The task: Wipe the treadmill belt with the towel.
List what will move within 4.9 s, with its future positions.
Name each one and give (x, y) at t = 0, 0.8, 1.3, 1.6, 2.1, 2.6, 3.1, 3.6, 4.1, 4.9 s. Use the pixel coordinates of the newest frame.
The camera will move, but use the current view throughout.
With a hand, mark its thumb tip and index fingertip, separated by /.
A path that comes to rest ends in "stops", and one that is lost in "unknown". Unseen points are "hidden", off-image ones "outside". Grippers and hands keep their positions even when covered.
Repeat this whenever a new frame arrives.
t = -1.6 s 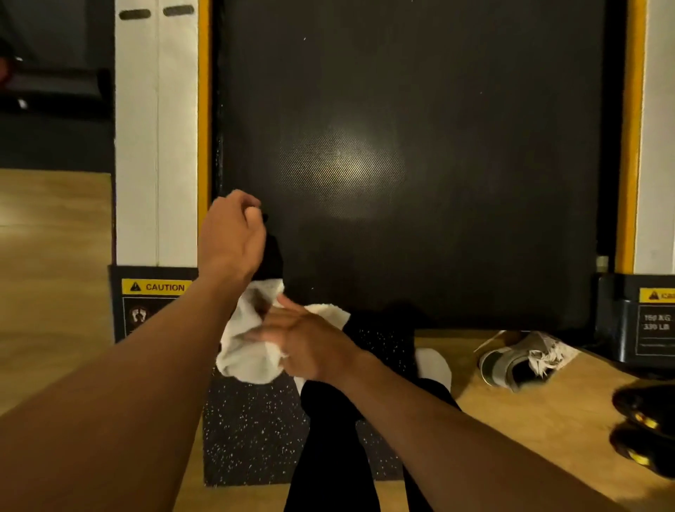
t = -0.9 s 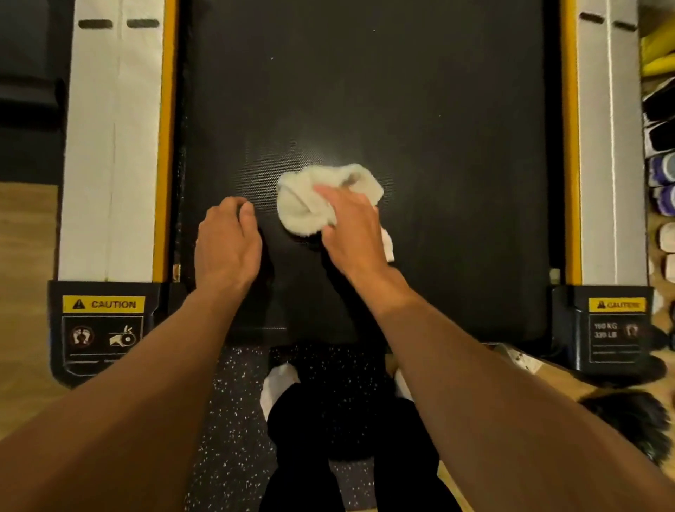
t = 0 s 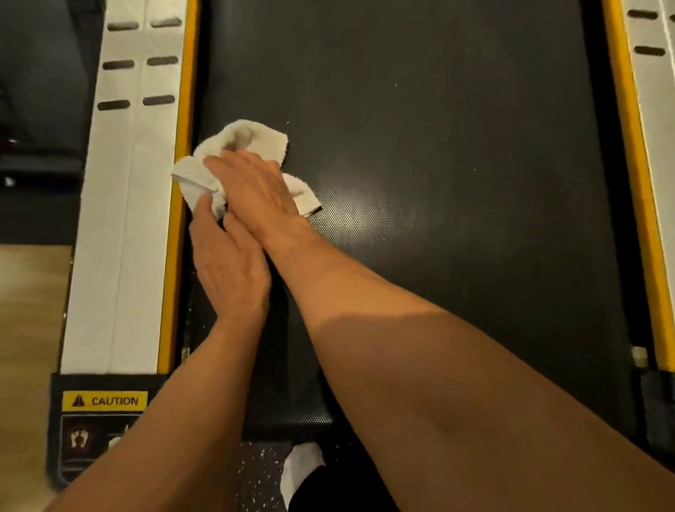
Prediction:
white towel: (238, 164) (499, 176) (554, 357) (569, 303) (578, 341) (589, 381) (370, 422) (327, 413) (615, 439) (246, 418)
left hand: (225, 209)/(206, 190) (425, 203)/(415, 177) (484, 323)/(471, 299) (467, 348)/(456, 334) (443, 392)/(424, 382) (396, 431)/(381, 417) (296, 450)/(291, 417) (321, 461)/(303, 429) outside/(604, 448) (216, 431)/(198, 413)
right hand: (225, 179)/(211, 154) (499, 198)/(514, 162) (563, 358)/(571, 329) (559, 333)/(562, 294) (577, 350)/(587, 313) (597, 396)/(606, 365) (377, 456)/(375, 405) (325, 465)/(308, 430) (608, 454)/(609, 412) (215, 477)/(231, 411)

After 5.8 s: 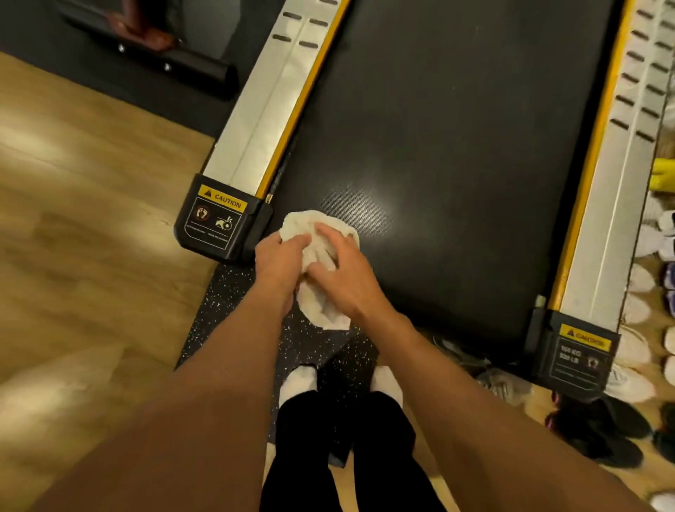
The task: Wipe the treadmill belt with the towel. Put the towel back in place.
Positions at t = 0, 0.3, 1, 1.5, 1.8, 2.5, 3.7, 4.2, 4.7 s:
white towel: (319, 264) (299, 158) hidden hidden hidden hidden hidden hidden hidden
left hand: (308, 240)/(308, 235) (251, 8)/(247, 34) unknown
right hand: (305, 261)/(314, 225) (373, 46)/(370, 73) unknown

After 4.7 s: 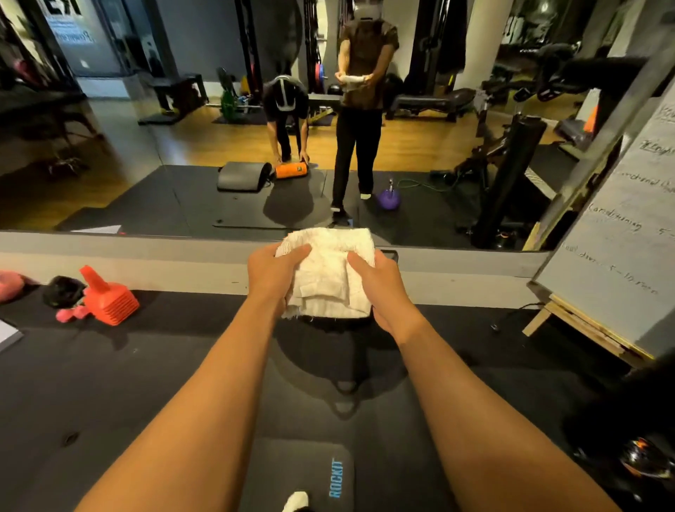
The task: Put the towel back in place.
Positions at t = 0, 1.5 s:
white towel: (327, 272) (332, 257)
left hand: (310, 248)/(306, 247) (322, 255)/(322, 250)

